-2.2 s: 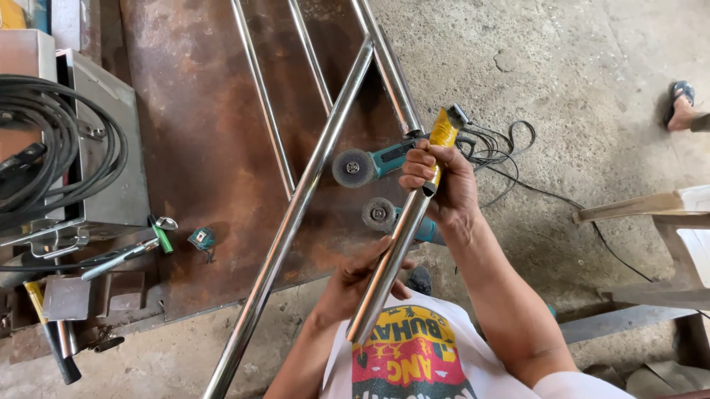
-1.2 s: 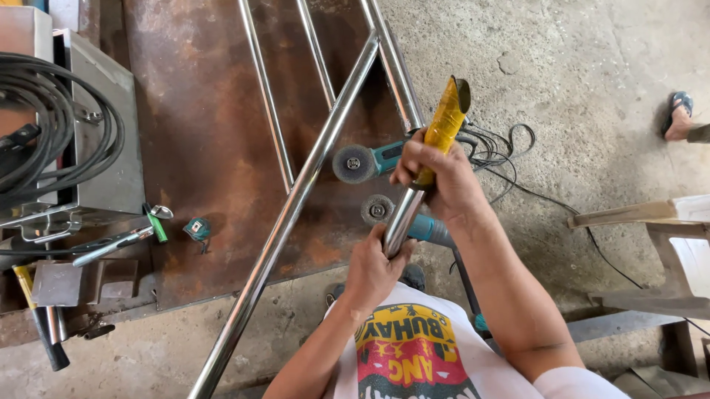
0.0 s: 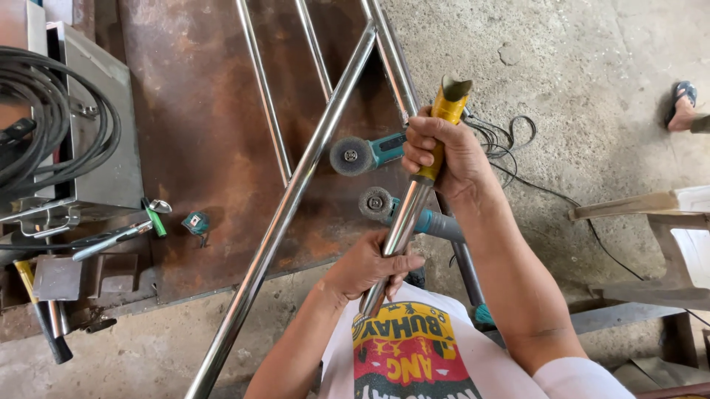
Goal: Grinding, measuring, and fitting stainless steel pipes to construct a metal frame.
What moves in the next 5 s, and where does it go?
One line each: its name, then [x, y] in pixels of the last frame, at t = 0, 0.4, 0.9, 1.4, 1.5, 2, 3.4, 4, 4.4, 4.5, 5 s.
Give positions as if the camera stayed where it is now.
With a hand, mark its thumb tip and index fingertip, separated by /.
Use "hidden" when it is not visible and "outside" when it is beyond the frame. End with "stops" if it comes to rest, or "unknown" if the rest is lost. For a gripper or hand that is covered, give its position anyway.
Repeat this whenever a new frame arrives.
short stainless steel pipe: [395, 242] [392, 219] [397, 217] [400, 215] [405, 216] [392, 197] [379, 223] [390, 214] [388, 223] [388, 207] [370, 184]
yellow notched pipe template sleeve: [439, 131] [442, 129] [435, 130] [431, 131] [434, 129] [406, 135] [336, 162] [346, 165] [356, 166] [348, 149] [328, 134]
left hand: [421, 262]/[405, 262] [404, 227]/[385, 225] [421, 228]/[397, 232] [426, 215]/[406, 231] [433, 233]/[416, 242] [415, 201]/[400, 192] [385, 165]/[365, 170] [381, 159]/[369, 174] [389, 185]/[381, 185] [386, 146]/[375, 157] [366, 130]/[358, 143]
right hand: [417, 118]/[433, 127] [405, 121]/[426, 128] [396, 133]/[417, 140] [389, 143]/[407, 145] [398, 168]/[417, 160] [388, 184]/[388, 139] [363, 248]/[380, 252] [374, 221]/[385, 227] [377, 256]/[391, 255] [369, 221]/[379, 221] [359, 200]/[360, 196]

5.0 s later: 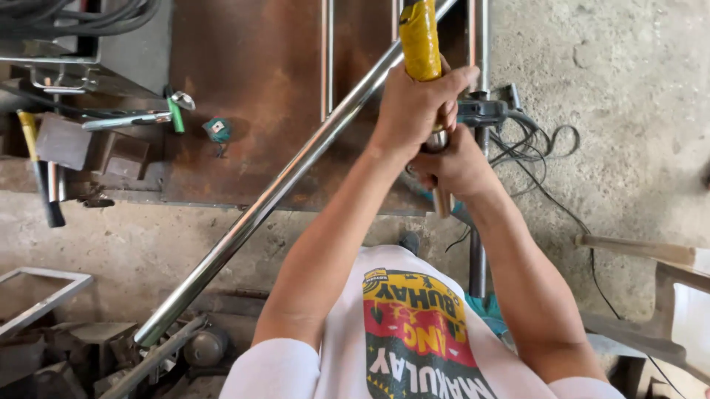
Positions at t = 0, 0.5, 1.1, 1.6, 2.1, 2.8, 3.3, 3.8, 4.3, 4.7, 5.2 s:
short stainless steel pipe: [436, 142] [421, 161] [418, 179] [413, 215] [415, 208] [418, 197] [417, 211] [416, 214] hidden hidden hidden
yellow notched pipe template sleeve: [424, 67] [422, 78] [410, 116] [410, 178] [421, 178] [413, 148] [411, 165] [407, 163] [407, 164] [409, 159] [415, 141]
left hand: [471, 76]/[455, 89] [461, 94]/[441, 100] [456, 127]/[432, 137] [450, 192]/[428, 187] [458, 202]/[442, 190] [453, 153]/[431, 163] [455, 169]/[432, 177] [445, 179]/[423, 183] [445, 165]/[424, 177] [447, 151]/[428, 163] [448, 144]/[419, 139]
right hand: [417, 156]/[420, 152] [405, 187]/[414, 187] [392, 192]/[410, 203] [406, 231]/[400, 217] [410, 227]/[412, 218] [392, 207]/[407, 220] [396, 216]/[409, 221] [391, 225]/[408, 226] [389, 222]/[400, 218] [397, 219]/[394, 201] [396, 210]/[394, 195]

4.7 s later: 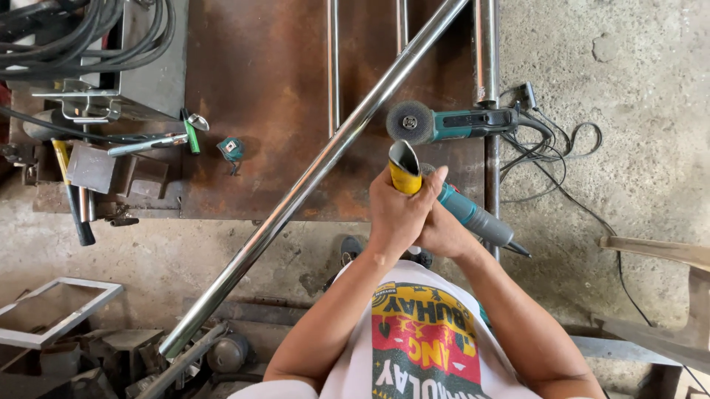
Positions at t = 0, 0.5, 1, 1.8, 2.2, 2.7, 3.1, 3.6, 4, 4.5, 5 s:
short stainless steel pipe: hidden hidden hidden [422, 217] [420, 221] [419, 220] [416, 227] [414, 224] [420, 228] [410, 232] [415, 247]
yellow notched pipe template sleeve: [407, 183] [412, 165] [416, 159] [419, 163] [418, 168] [414, 168] [415, 180] [414, 180] [402, 187] [389, 192] [398, 205]
left hand: [444, 174]/[426, 186] [444, 169]/[417, 162] [445, 168]/[413, 147] [447, 174]/[415, 152] [447, 179]/[414, 162] [439, 178]/[405, 162] [448, 185]/[402, 172] [447, 181]/[401, 172] [431, 179]/[419, 179] [424, 177]/[409, 201] [437, 205]/[417, 219]
right hand: [399, 238]/[397, 220] [399, 229]/[397, 214] [399, 228]/[397, 215] [415, 232]/[410, 225] [413, 232]/[410, 225] [410, 226]/[408, 217] [412, 233]/[401, 209] [402, 232]/[393, 197] [394, 242]/[399, 225] [391, 239]/[401, 233] [393, 260]/[412, 263]

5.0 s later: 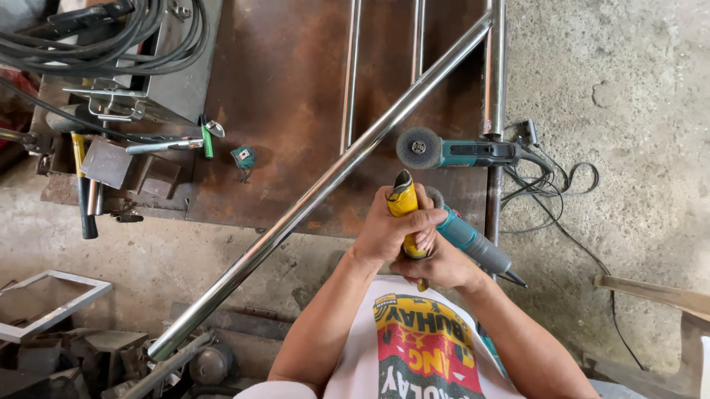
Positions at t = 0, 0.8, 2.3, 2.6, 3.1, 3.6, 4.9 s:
yellow notched pipe template sleeve: [406, 213] [411, 217] [413, 197] [413, 197] [404, 201] [404, 203] [402, 190]
left hand: [444, 216]/[423, 228] [452, 220]/[430, 231] [454, 186]/[429, 191] [443, 179]/[418, 189] [441, 189]/[418, 192] [436, 189]/[417, 185] [437, 177]/[418, 172]
right hand: [395, 268]/[413, 273] [395, 257]/[410, 270] [392, 252]/[393, 242] [386, 250]/[384, 231] [390, 262]/[390, 232] [394, 264]/[393, 238] [394, 254]/[392, 239]

